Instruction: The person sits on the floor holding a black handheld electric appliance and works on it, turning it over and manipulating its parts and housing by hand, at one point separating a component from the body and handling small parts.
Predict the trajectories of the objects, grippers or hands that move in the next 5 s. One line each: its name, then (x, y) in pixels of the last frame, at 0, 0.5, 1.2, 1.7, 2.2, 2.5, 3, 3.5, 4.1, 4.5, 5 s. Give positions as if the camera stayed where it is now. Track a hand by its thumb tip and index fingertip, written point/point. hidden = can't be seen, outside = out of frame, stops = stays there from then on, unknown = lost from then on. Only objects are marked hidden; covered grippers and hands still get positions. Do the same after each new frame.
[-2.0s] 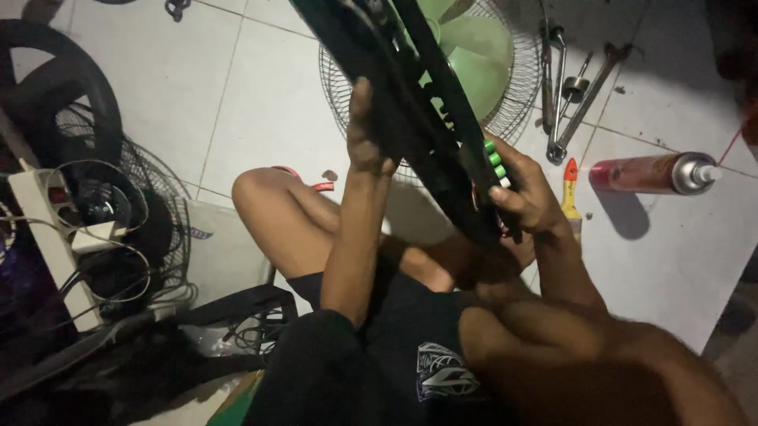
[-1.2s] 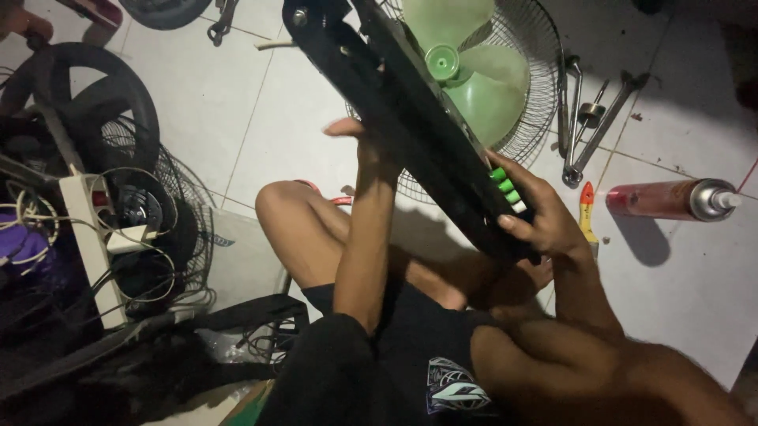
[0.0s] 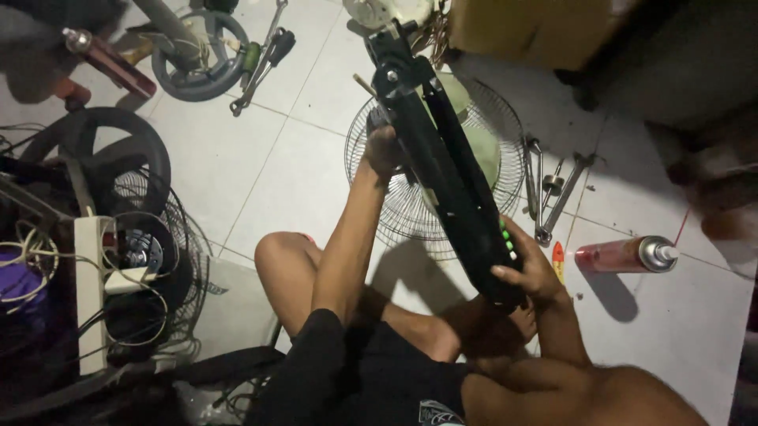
black fan stand housing with green buttons: (450, 178) (466, 166) (438, 166) (431, 163) (428, 162) (427, 162) (425, 162) (426, 165) (425, 191) (434, 226) (436, 224)
left hand: (414, 131)/(421, 109) (443, 132)/(434, 98) (400, 148)/(406, 122) (382, 138)/(398, 112) (381, 149)/(389, 104) (387, 149)/(389, 108) (381, 144)/(392, 105) (385, 131)/(396, 94) (427, 180)/(405, 138) (431, 200)/(439, 179) (407, 153)/(438, 141)
right hand: (488, 276)/(490, 218) (486, 266)/(506, 201) (468, 272)/(495, 211) (469, 272)/(493, 211) (465, 271)/(490, 212) (465, 272)/(486, 215) (466, 270)/(487, 210) (466, 272)/(483, 214) (443, 292)/(466, 234) (443, 236)/(466, 186) (452, 234)/(450, 233)

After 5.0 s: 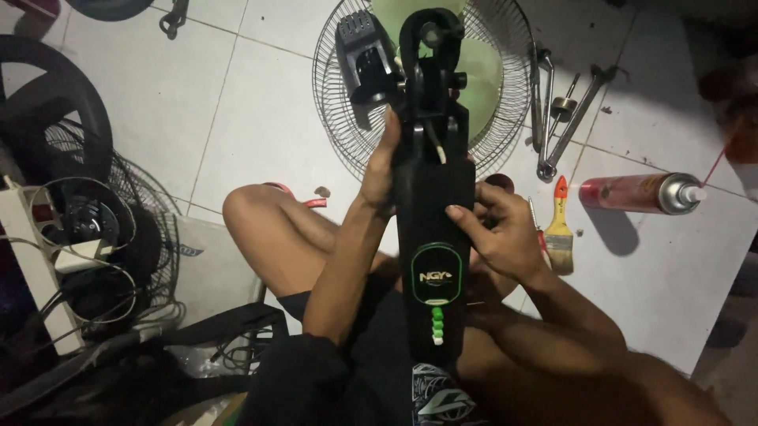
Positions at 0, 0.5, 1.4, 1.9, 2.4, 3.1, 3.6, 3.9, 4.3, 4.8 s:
black fan stand housing with green buttons: (435, 201) (441, 204) (457, 207) (428, 190) (402, 143) (406, 151) (418, 159) (404, 147) (394, 148) (394, 152)
left hand: (395, 110)/(437, 87) (397, 109)/(453, 106) (407, 167)/(441, 130) (395, 137)/(417, 133) (341, 124)/(378, 85) (365, 131)/(399, 116) (402, 106)/(414, 92) (360, 95)/(385, 92) (354, 102)/(378, 105) (356, 101)/(380, 105)
right hand: (453, 210)/(452, 210) (463, 206)/(456, 204) (482, 194)/(467, 203) (437, 258)/(470, 163) (417, 239)/(448, 169) (420, 242)/(449, 174) (489, 219)/(470, 165) (488, 242)/(475, 189) (475, 239)/(464, 195) (467, 238)/(456, 193)

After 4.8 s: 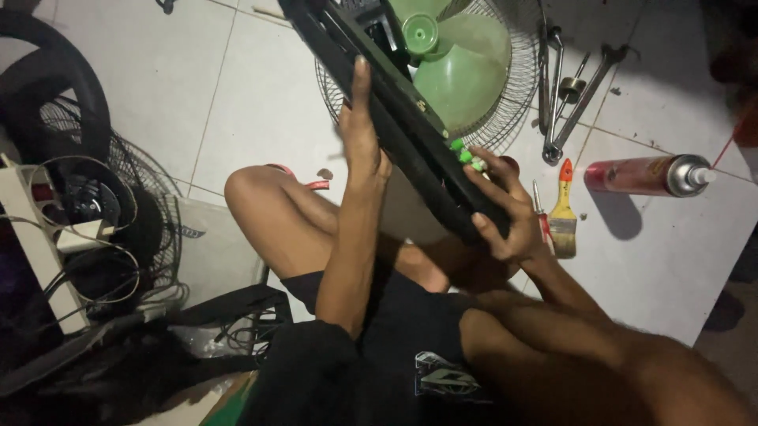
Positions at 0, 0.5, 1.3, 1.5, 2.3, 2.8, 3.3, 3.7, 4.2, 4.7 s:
black fan stand housing with green buttons: (400, 128) (406, 118) (409, 113) (408, 112) (442, 195) (431, 210) (429, 221) (431, 218) (416, 210) (413, 209)
left hand: (361, 72)/(385, 78) (382, 75)/(397, 68) (395, 78)/(408, 74) (396, 75)/(406, 73) (414, 198)/(429, 169) (412, 203)/(422, 179) (439, 174)/(424, 162) (433, 183)/(422, 160) (397, 153)/(383, 97) (404, 98)/(417, 77)
right hand: (474, 218)/(464, 171) (462, 217)/(457, 175) (463, 218)/(462, 173) (465, 212)/(462, 170) (496, 171)/(515, 117) (463, 160)/(469, 127) (451, 186)/(473, 138) (436, 199)/(463, 135) (416, 213)/(443, 161) (412, 207)/(446, 151)

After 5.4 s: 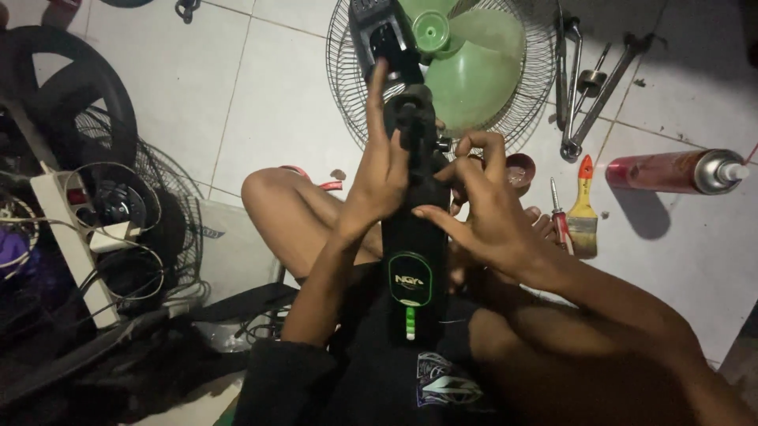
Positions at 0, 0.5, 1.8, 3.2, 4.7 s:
black fan stand housing with green buttons: (415, 219) (415, 220) (457, 223) (459, 229) (479, 199)
left hand: (403, 130)/(379, 70) (394, 141)/(395, 94) (455, 232)/(430, 177) (501, 269)/(444, 194) (492, 266)/(444, 196)
right hand: (419, 210)/(443, 174) (442, 174)/(438, 137) (456, 203)/(481, 112) (456, 254)/(474, 139) (502, 167)/(525, 111)

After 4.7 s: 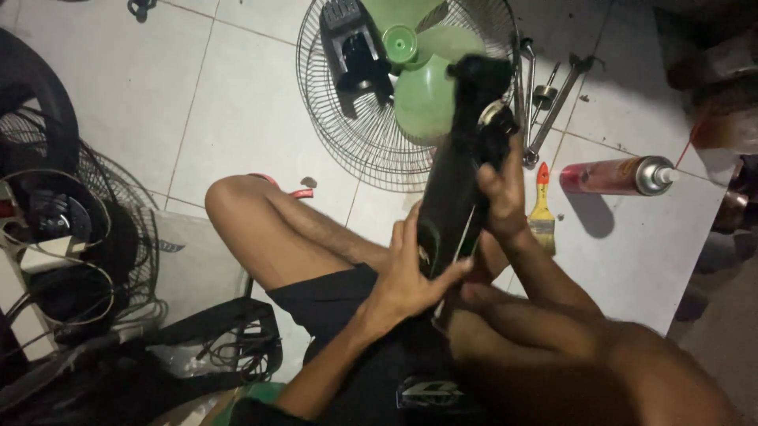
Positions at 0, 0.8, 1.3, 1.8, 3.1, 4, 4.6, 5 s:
black fan stand housing with green buttons: (456, 201) (454, 174) (456, 179) (451, 178) (432, 203) (412, 171) (409, 193) (418, 184)
left hand: (471, 266)/(421, 199) (463, 244)/(415, 192) (465, 268)/(428, 216) (463, 243)/(409, 189) (405, 173)/(424, 128) (372, 156)/(396, 138) (365, 185)/(363, 170) (376, 163)/(387, 131)
right hand: (478, 169)/(496, 117) (495, 131)/(499, 75) (493, 121)/(535, 57) (510, 131)/(505, 82) (435, 184)/(444, 126) (408, 208)/(417, 152) (418, 217)/(435, 182) (421, 205)/(431, 170)

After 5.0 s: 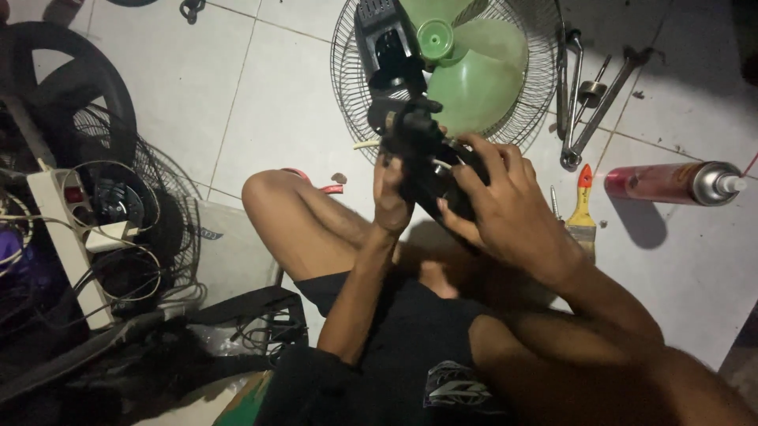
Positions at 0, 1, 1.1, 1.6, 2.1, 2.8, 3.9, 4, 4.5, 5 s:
black fan stand housing with green buttons: (441, 183) (461, 183) (461, 183) (455, 184) (458, 196) (457, 199) (474, 196) (467, 199) (463, 203) (455, 188)
left hand: (398, 163)/(411, 130) (434, 160)/(438, 137) (440, 156)/(432, 127) (420, 155)/(411, 119) (432, 165)/(412, 121) (438, 162)/(441, 137) (457, 163)/(443, 110) (463, 188)/(439, 120) (447, 189)/(428, 132) (450, 206)/(421, 109)
right hand: (442, 205)/(454, 170) (470, 206)/(475, 164) (470, 211)/(470, 161) (458, 200)/(466, 155) (468, 225)/(467, 179) (467, 224)/(461, 172) (474, 206)/(481, 170) (473, 215)/(475, 176) (470, 225)/(471, 190) (455, 218)/(461, 174)

